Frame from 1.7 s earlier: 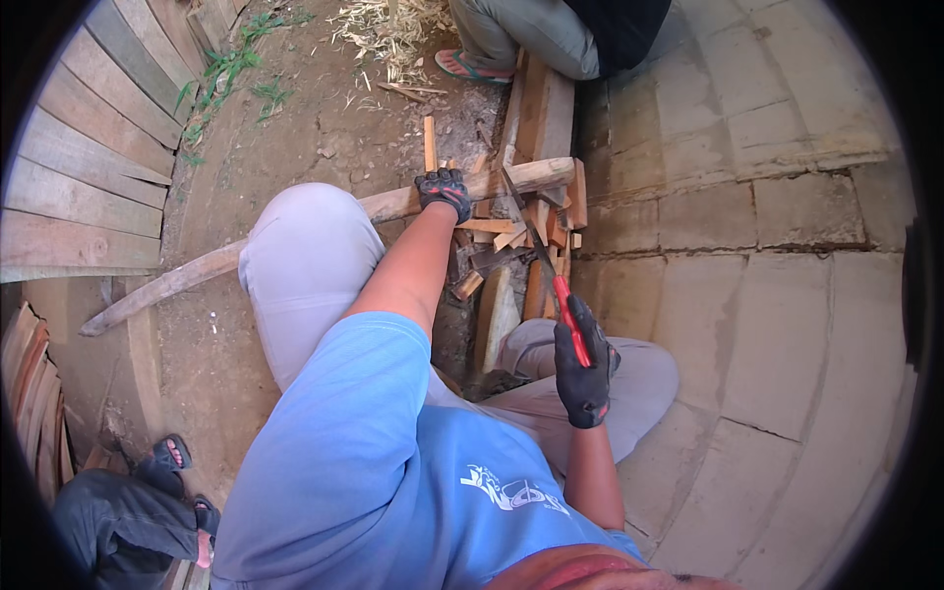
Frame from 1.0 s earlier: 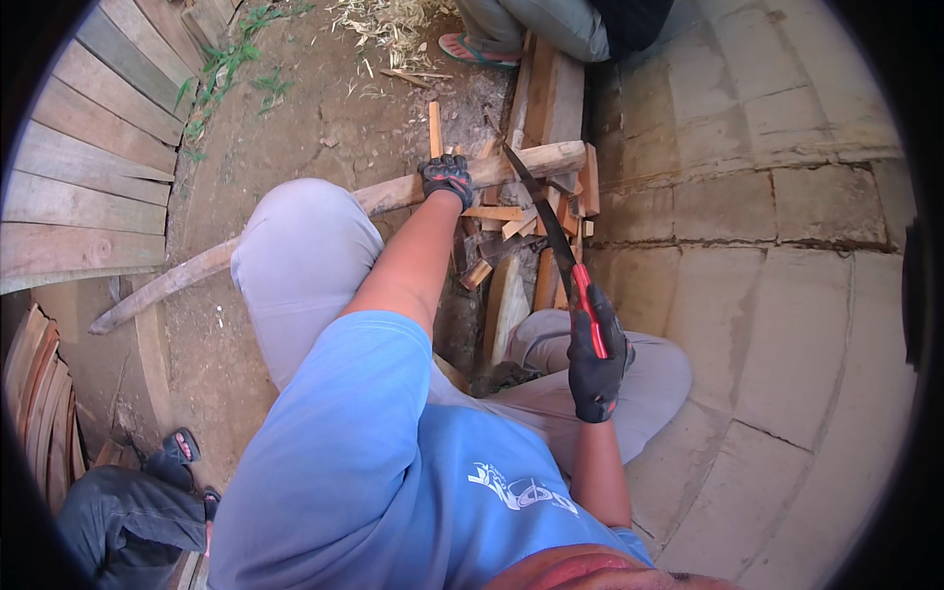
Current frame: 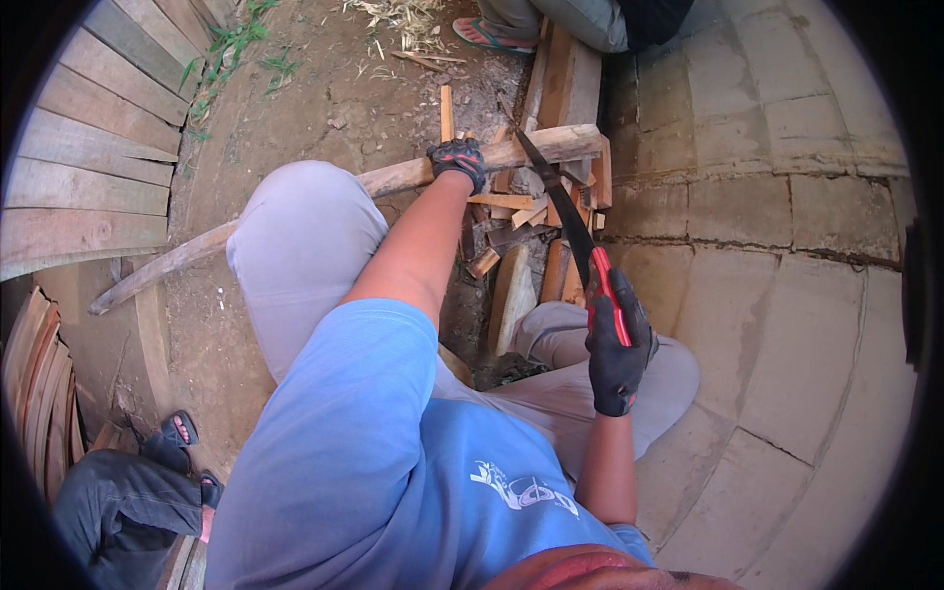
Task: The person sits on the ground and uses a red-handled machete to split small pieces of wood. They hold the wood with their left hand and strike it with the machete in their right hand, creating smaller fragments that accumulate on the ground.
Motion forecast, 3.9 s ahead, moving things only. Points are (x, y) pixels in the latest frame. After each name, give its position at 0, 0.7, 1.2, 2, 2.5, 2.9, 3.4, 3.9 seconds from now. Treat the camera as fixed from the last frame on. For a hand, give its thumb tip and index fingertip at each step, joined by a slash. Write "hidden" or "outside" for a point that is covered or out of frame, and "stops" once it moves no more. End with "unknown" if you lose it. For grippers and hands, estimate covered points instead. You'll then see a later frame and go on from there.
red-handled saw-like machete: (581, 240) (535, 131) (529, 135) (530, 136) (547, 182) (608, 277) (610, 264) (543, 153)
right hand: (603, 300)/(615, 272) (554, 158)/(563, 142) (544, 162)/(551, 144) (543, 166)/(550, 146) (565, 220)/(571, 197) (630, 350)/(642, 323) (610, 331)/(624, 306) (563, 179)/(569, 161)

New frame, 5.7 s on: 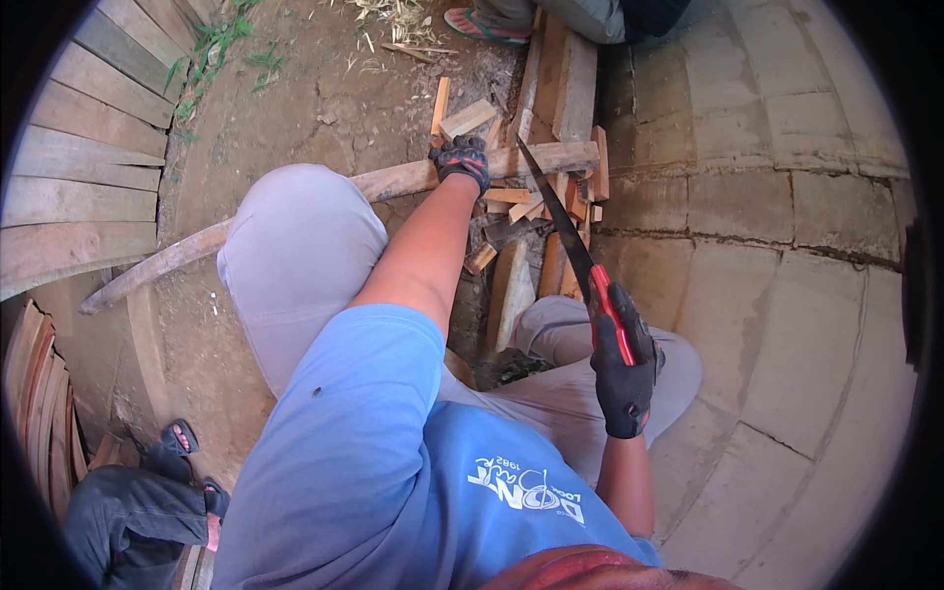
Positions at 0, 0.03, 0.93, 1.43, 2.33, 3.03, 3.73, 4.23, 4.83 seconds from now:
red-handled saw-like machete: (583, 258) (583, 262) (526, 123) (524, 120) (589, 291) (571, 226) (567, 239) (582, 235) (572, 239)
right hand: (602, 317)/(612, 289) (603, 322)/(613, 295) (545, 145)/(555, 130) (539, 142)/(549, 129) (606, 352)/(614, 326) (591, 279)/(602, 254) (586, 292)/(596, 267) (592, 280)/(600, 256) (568, 290)/(582, 258)

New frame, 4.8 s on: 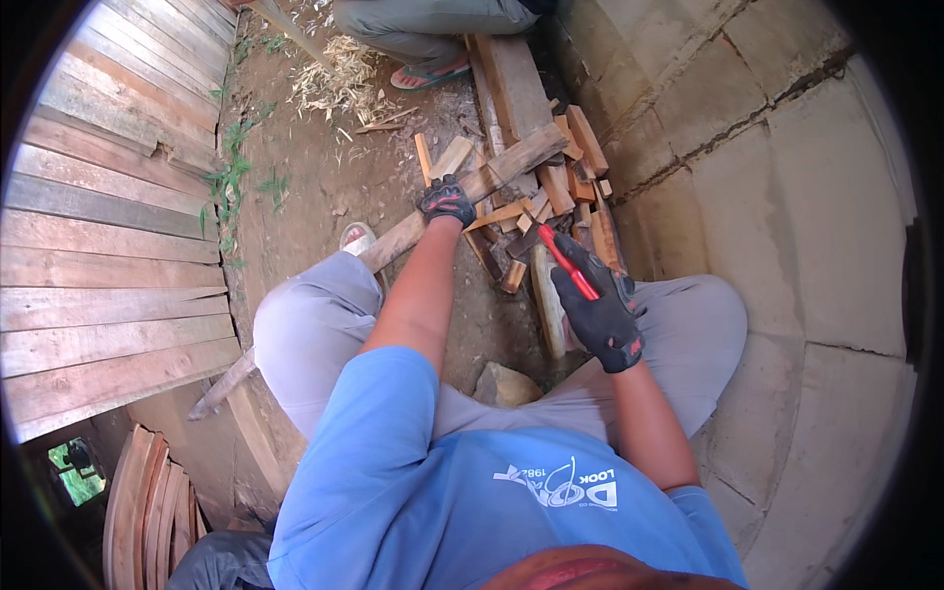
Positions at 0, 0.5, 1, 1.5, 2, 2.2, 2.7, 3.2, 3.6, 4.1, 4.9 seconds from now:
red-handled saw-like machete: (540, 229) (531, 221) (476, 152) (554, 241) (491, 163) (497, 165) (533, 224) (494, 167) (555, 226) (484, 168) (520, 201)
long weathered wooden plank: (391, 245) (397, 250) (397, 253) (398, 249) (416, 240) (409, 240) (400, 249) (401, 250) (403, 247) (392, 258) (402, 248)
left hand: (464, 204)/(448, 182) (484, 193)/(478, 182) (489, 198)/(484, 187) (487, 196)/(482, 183) (498, 185)/(495, 177) (493, 191)/(482, 182) (485, 196)/(481, 185) stops
right hand: (556, 278)/(560, 242) (562, 271)/(568, 240) (498, 171)/(499, 151) (582, 288)/(586, 258) (504, 193)/(499, 170) (510, 189)/(513, 164) (559, 268)/(560, 236) (520, 196)/(521, 173) (583, 269)/(584, 239) (504, 197)/(504, 173) (543, 240)/(545, 211)

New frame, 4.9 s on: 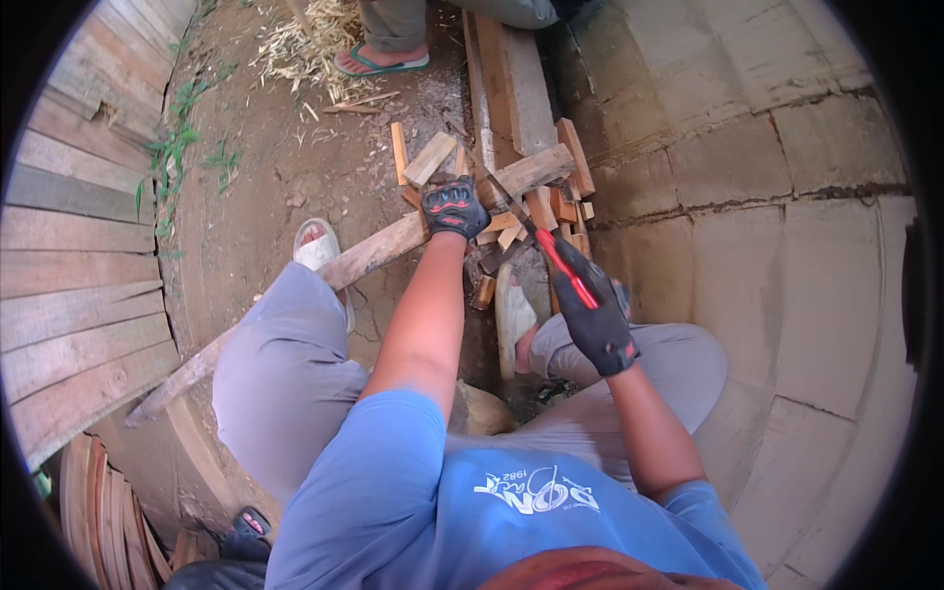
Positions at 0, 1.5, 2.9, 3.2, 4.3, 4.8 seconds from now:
red-handled saw-like machete: (535, 232) (505, 194) (504, 186) (572, 274) (556, 253) (504, 183)
right hand: (558, 279)/(560, 246) (525, 232)/(526, 204) (531, 222)/(532, 196) (603, 328)/(608, 299) (589, 300)/(592, 275) (534, 218)/(536, 195)

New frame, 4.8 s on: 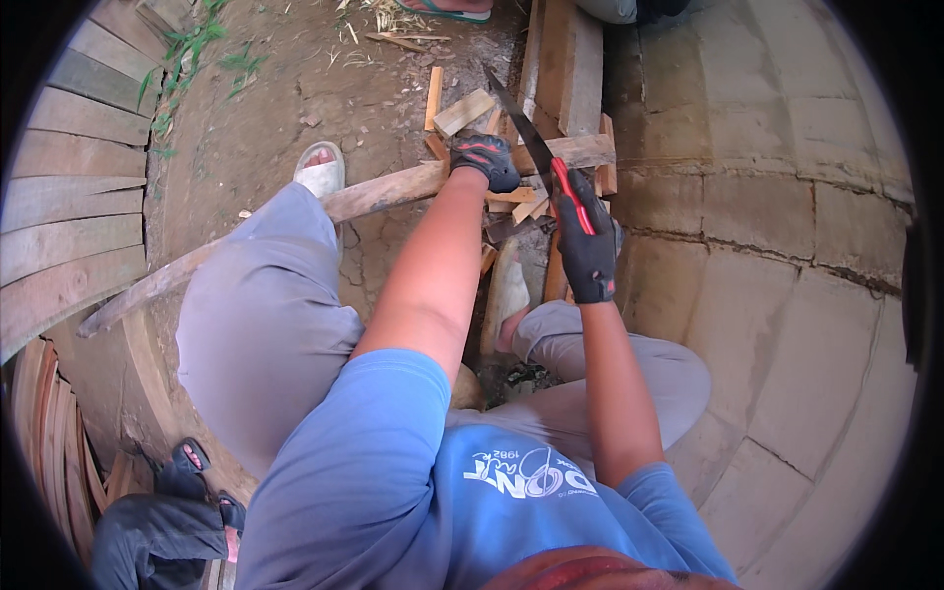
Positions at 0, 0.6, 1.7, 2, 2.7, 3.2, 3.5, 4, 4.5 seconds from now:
red-handled saw-like machete: (544, 156) (548, 168) (539, 153) (523, 116) (595, 265) (600, 266) (601, 265) (602, 266) (593, 271)
right hand: (567, 200)/(572, 178) (565, 210)/(573, 183) (557, 191)/(563, 167) (537, 138)/(545, 120) (616, 327)/(625, 297) (622, 321)/(635, 292) (625, 320)/(636, 291) (624, 320)/(634, 292) (614, 326)/(623, 299)

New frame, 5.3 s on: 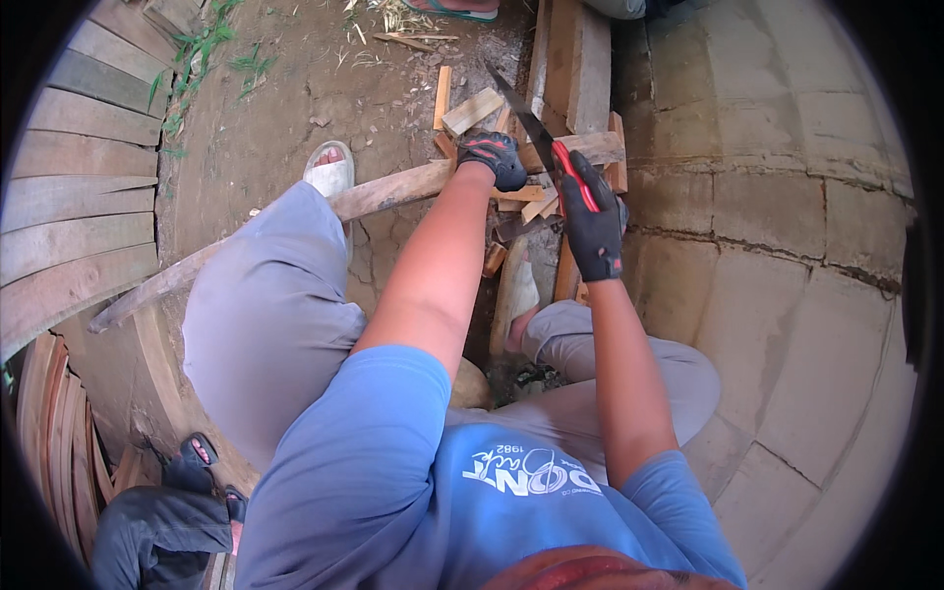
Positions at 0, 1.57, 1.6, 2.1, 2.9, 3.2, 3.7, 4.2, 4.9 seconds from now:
red-handled saw-like machete: (549, 146) (609, 244) (609, 244) (605, 247) (627, 211) (613, 234) (628, 257) (554, 140) (570, 170)
long weathered wooden plank: (379, 193) (397, 171) (400, 172) (387, 179) (379, 183) stops
left hand: (508, 174)/(505, 155) (508, 163)/(493, 140) (510, 160)/(493, 139) (508, 159)/(498, 144) (509, 157)/(500, 146) (510, 159)/(501, 147) (509, 158)/(501, 148) (514, 158)/(504, 147) (513, 162)/(506, 154)
right hand: (569, 181)/(575, 157) (615, 298)/(623, 270) (614, 298)/(623, 270) (614, 297)/(620, 265) (656, 252)/(658, 224) (634, 284)/(641, 250) (654, 313)/(658, 279) (576, 171)/(579, 148) (597, 214)/(601, 186)

